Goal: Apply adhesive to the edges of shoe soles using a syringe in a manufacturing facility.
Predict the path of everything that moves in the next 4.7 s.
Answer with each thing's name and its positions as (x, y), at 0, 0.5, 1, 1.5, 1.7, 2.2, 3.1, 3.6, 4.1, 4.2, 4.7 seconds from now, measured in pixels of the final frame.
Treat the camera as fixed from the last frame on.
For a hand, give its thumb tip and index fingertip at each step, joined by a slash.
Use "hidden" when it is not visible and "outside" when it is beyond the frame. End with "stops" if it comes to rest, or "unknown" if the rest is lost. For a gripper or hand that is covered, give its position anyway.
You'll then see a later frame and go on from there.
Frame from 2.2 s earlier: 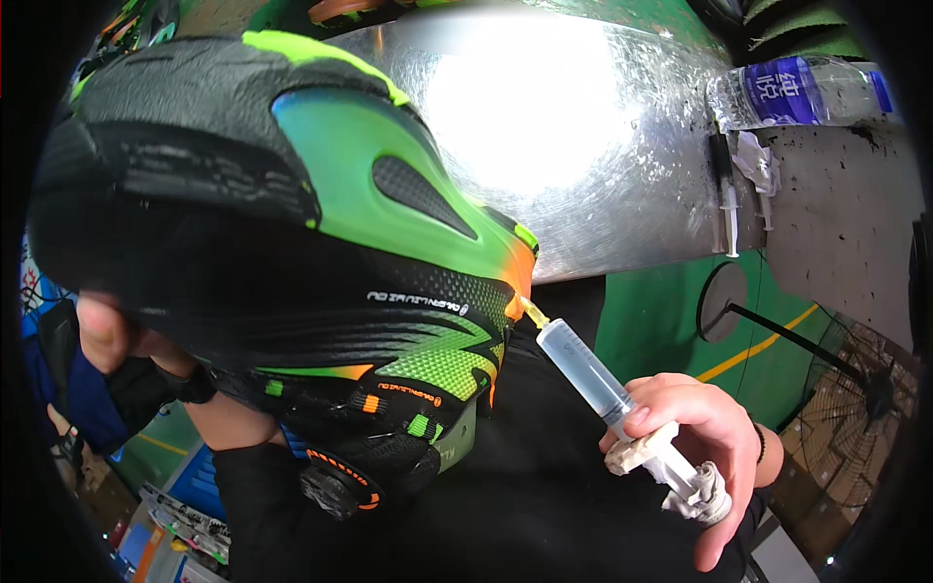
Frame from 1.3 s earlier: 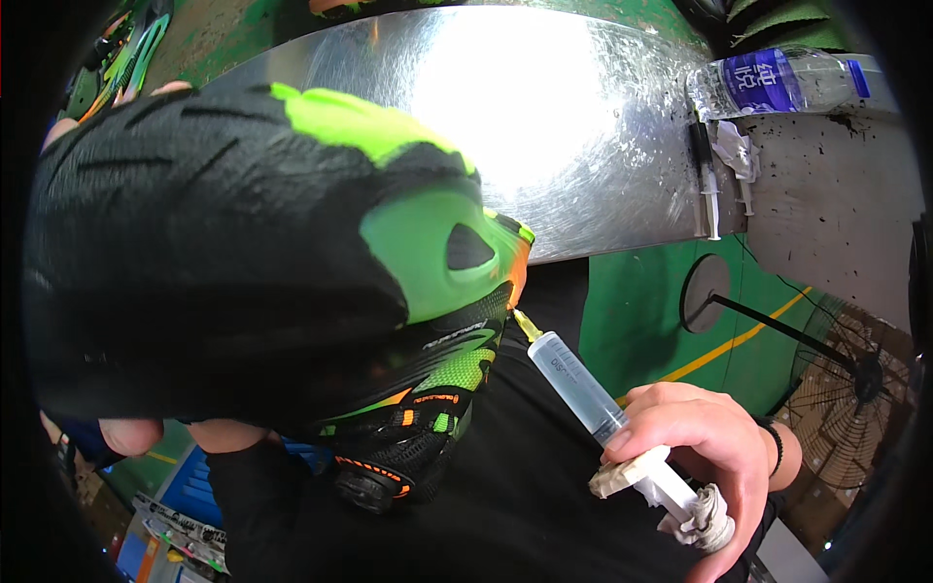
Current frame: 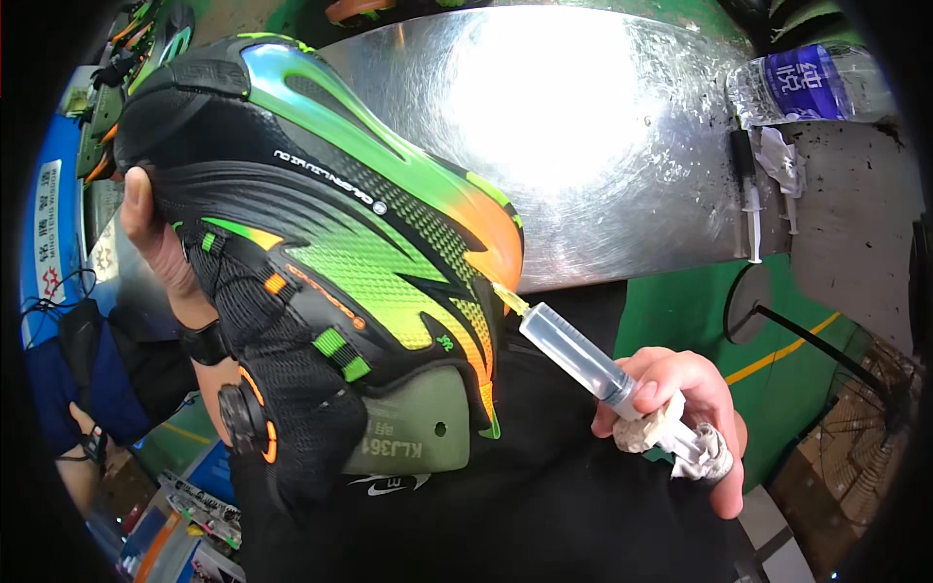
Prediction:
black, green and orange sneaker: (321, 255) (327, 249) (321, 263) (283, 239) (296, 234) (316, 226) (405, 145) outside stops
black, green and orange sneaker: hidden hidden hidden outside outside outside outside outside outside outside (451, 98)
clear syringe wrapped with cloth: (615, 388) (612, 377) (598, 369) (550, 339) (550, 328) (552, 325) (689, 246) (719, 277) (700, 289) (697, 290) (668, 284)
left hand: (129, 192)/(149, 143) (139, 188)/(169, 145) (160, 249)/(190, 210) (182, 317)/(206, 283) (205, 351)/(229, 311) (245, 385)/(262, 327) (293, 379)/(323, 263) outside outside outside (292, 329)/(321, 333)
right hand: (728, 524)/(632, 396) (729, 504)/(625, 382) (689, 506)/(614, 379) (614, 501)/(560, 339) (607, 497)/(557, 327) (603, 497)/(547, 323) (638, 406)/(693, 249) (663, 411)/(725, 276) (636, 418)/(705, 270) (629, 413)/(698, 273) (597, 402)/(667, 265)

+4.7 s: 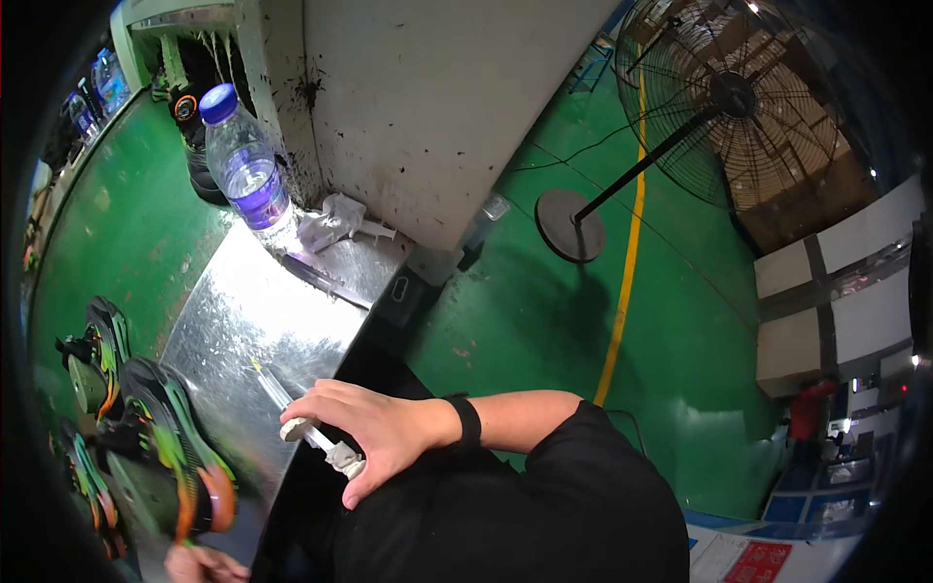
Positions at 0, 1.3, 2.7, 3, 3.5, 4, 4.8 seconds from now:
black, green and orange sneaker: (168, 452) (214, 433) (199, 502) (197, 506) (215, 509) (215, 531) (192, 558)
clear syringe wrapped with cloth: (302, 420) (327, 398) (223, 493) (246, 499) (297, 512) (337, 545) (337, 569)
left hand: (199, 562)/(217, 562) (118, 427)/(123, 406) (134, 513)/(122, 461) (127, 512)/(124, 466) (117, 502)/(121, 481) unknown
right hand: (352, 505)/(286, 415) (376, 473)/(336, 368) (288, 553)/(201, 506) (320, 558)/(224, 513) (381, 577)/(277, 527) outside/(320, 558) outside/(317, 577)

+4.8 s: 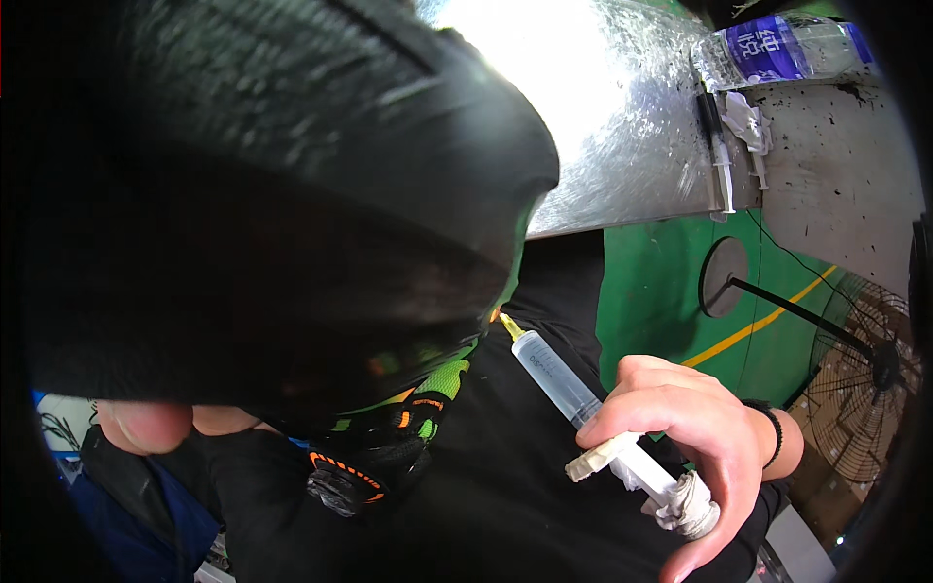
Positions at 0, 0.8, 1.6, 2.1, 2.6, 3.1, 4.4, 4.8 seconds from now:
black, green and orange sneaker: (299, 233) (278, 238) (320, 218) (297, 250) (266, 265) (271, 252) (311, 222) (343, 129)
clear syringe wrapped with cloth: (601, 430) (599, 449) (589, 367) (587, 329) (554, 284) (543, 269) (628, 165) (627, 147)
left hand: (200, 453)/(184, 130) (148, 259)/(206, 51) (151, 87)/(198, 40) (163, 146)/(200, 118) (173, 339)/(198, 299) (223, 389)/(242, 339) (114, 225)/(136, 154) (133, 84)/(188, 20)
right hand: (651, 547)/(589, 434) (666, 571)/(595, 459) (669, 511)/(601, 391) (667, 477)/(595, 358) (610, 458)/(545, 314) (601, 450)/(536, 289) (599, 266)/(625, 150) (721, 228)/(724, 154)

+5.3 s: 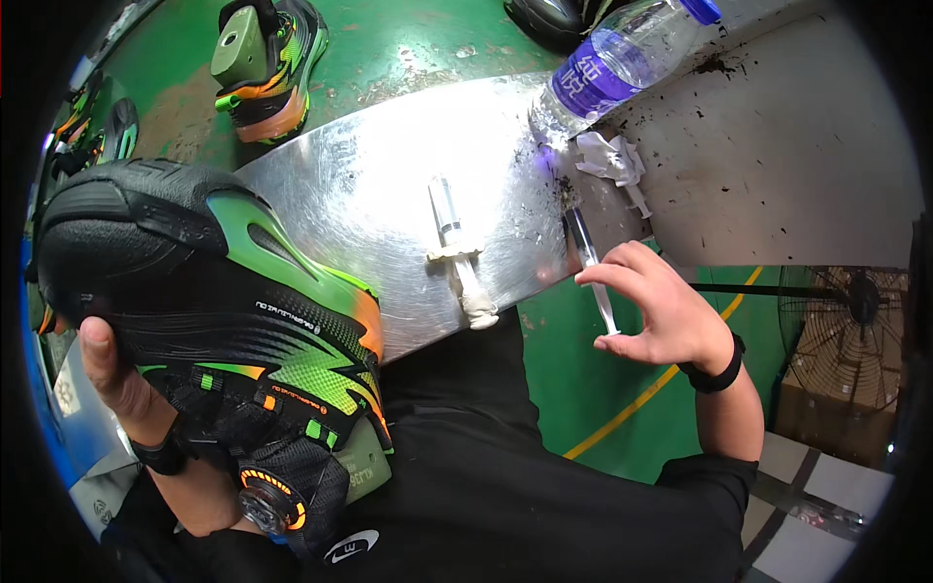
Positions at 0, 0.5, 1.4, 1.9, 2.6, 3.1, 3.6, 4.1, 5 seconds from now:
black, green and orange sneaker: (226, 328) (255, 301) (159, 361) (158, 365) (159, 344) (171, 337) (186, 324) (245, 337) (246, 353)
syringe with black adhesive: (590, 265) (607, 286) (204, 395) (196, 389) (290, 375) (321, 387) (333, 379) (516, 318) (576, 332)
left hand: (94, 301)/(120, 232) (154, 191)/(194, 169) (148, 387)/(150, 236) (151, 391)/(146, 245) (136, 345)/(135, 220) (123, 324)/(145, 214) (129, 299)/(152, 222) (127, 260)/(154, 223) (263, 504)/(282, 436)
right hand: (609, 342)/(591, 277) (649, 396)/(625, 296) unknown

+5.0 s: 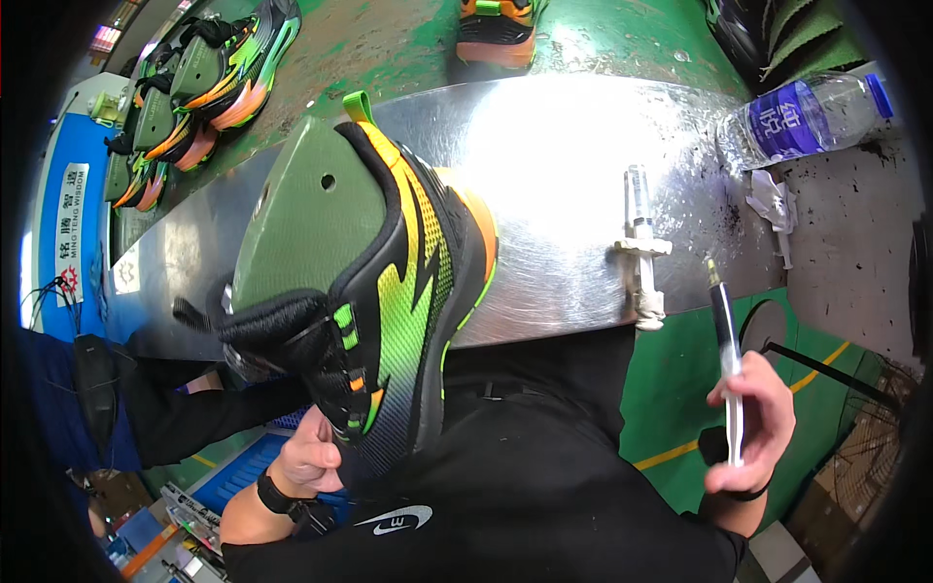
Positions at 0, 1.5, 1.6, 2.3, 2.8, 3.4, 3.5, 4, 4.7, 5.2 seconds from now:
black, green and orange sneaker: (364, 291) (373, 285) (371, 285) (382, 321) (403, 325) (451, 306) (464, 304) (470, 285) (459, 282) (490, 270)
syringe with black adhesive: (729, 364) (533, 418) (530, 421) (582, 506) (613, 530) (673, 539) (673, 531) (623, 491) (659, 503) (707, 357)
left hand: (335, 457)/(376, 387) (350, 484)/(395, 424) (354, 483)/(396, 427) (426, 483)/(467, 436) (452, 471)/(495, 449) (526, 437)/(582, 399) (539, 419)/(600, 385) (555, 378)/(618, 388) (543, 381)/(612, 364) (418, 443)/(433, 305)
right hand: (689, 490)/(728, 382) (562, 579)/(541, 481) (557, 580)/(536, 480) outside/(586, 555) outside outside outside (583, 536)/(594, 524) (599, 539)/(623, 530) (640, 429)/(697, 380)

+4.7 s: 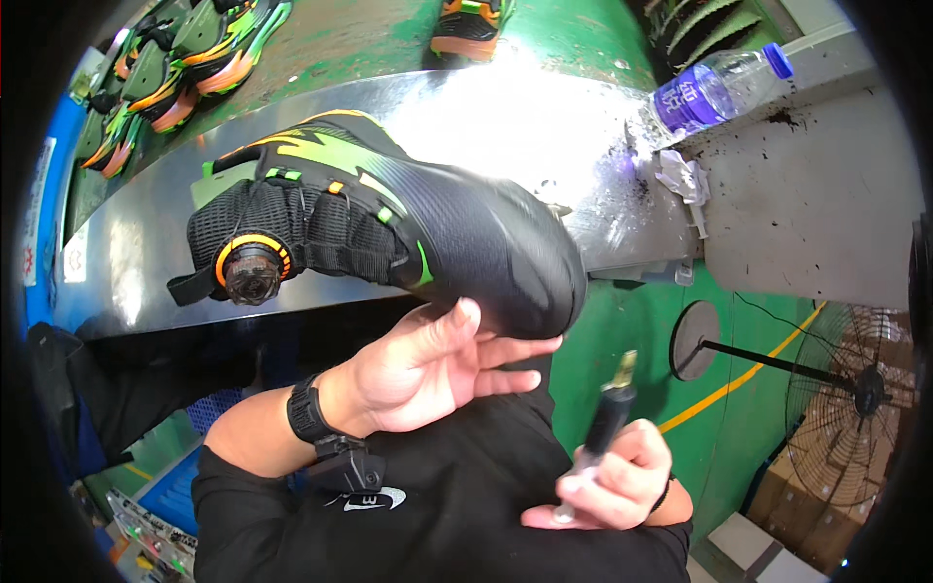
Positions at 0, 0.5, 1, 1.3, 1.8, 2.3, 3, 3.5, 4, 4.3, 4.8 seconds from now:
black, green and orange sneaker: (386, 233) (413, 204) (621, 17) stops
black, green and orange sneaker: (471, 29) (471, 29) (471, 29) outside (428, 39) (399, 175) (370, 203) (345, 215) (355, 222) (347, 217) (331, 195)
syringe with black adhesive: (593, 449) (622, 302) (648, 294) (650, 257) (648, 253) (646, 260) (656, 253) (506, 209) (436, 198) (471, 202) (497, 232)
left hand: (457, 303)/(524, 298) (338, 350)/(362, 251) (504, 10)/(529, 59) outside/(487, 31) (353, 25)/(351, 86) (298, 159)/(303, 179) (317, 115)/(347, 68) (278, 200)/(319, 91) (291, 241)/(309, 98) (282, 223)/(308, 97) (274, 161)/(307, 74)
right hand: (537, 496)/(559, 476) (564, 377)/(612, 319) (596, 364)/(643, 306) (630, 329)/(648, 274) (629, 333)/(646, 277) (615, 326)/(641, 268) (686, 440)/(679, 284) (763, 469)/(589, 222) (663, 546)/(428, 221) (702, 527)/(489, 215) (650, 452)/(512, 297)

